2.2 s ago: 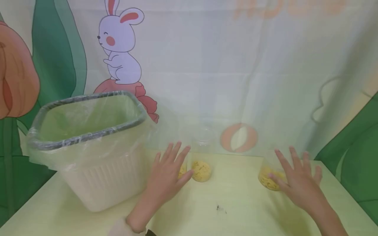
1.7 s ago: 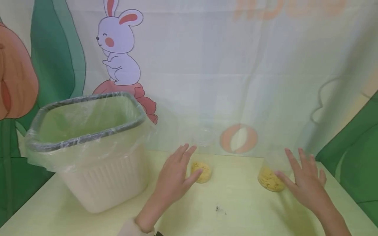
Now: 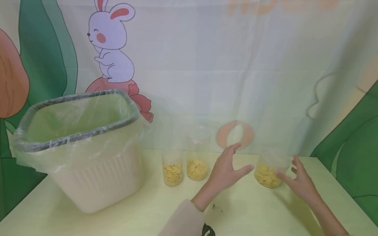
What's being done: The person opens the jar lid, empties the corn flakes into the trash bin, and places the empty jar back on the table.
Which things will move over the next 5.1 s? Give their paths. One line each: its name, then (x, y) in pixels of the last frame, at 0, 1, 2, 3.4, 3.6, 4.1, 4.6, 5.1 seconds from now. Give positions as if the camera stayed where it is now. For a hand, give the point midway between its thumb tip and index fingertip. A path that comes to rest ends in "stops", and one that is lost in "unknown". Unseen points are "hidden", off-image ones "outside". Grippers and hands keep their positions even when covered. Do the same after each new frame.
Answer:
wide clear jar of corn flakes: (270, 170) (271, 170) (268, 172) (263, 176) (263, 178) (262, 181) (261, 186) (261, 187)
round translucent jar lid: (275, 155) (275, 157) (269, 156) (258, 158) (257, 160) (254, 167) (251, 172) (250, 174)
left hand: (242, 151) (255, 151) (256, 153) (248, 156) (247, 157) (243, 162) (240, 167) (240, 169)
right hand: (279, 159) (266, 163) (264, 163) (258, 165) (258, 166) (256, 171) (252, 176) (252, 177)

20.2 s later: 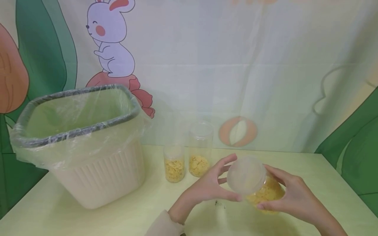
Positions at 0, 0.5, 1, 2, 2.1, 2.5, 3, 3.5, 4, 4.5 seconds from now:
wide clear jar of corn flakes: (262, 188) (261, 189) (261, 189) (262, 189) (262, 189) (261, 189) (261, 190) (262, 188) (268, 185) (287, 175)
right hand: (252, 178) (252, 178) (252, 178) (253, 178) (254, 178) (253, 178) (252, 179) (255, 177) (260, 175) (279, 169)

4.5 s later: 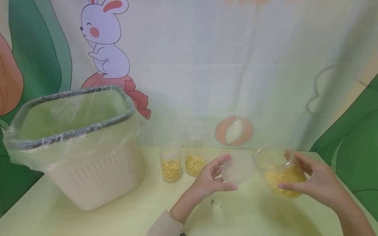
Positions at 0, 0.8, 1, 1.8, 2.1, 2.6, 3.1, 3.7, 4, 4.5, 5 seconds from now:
wide clear jar of corn flakes: (281, 172) (289, 168) (288, 167) (287, 168) (286, 168) (286, 168) (286, 168) (286, 168) (286, 168) (283, 169) (280, 169)
round translucent jar lid: (237, 169) (247, 174) (249, 176) (255, 186) (257, 187) (258, 190) stops
left hand: (229, 165) (238, 169) (241, 171) (246, 178) (247, 181) (247, 183) (247, 185) (246, 182) (245, 181) (242, 177) (230, 171)
right hand: (274, 167) (284, 158) (283, 157) (281, 158) (281, 158) (280, 158) (280, 159) (281, 158) (281, 158) (279, 159) (275, 159)

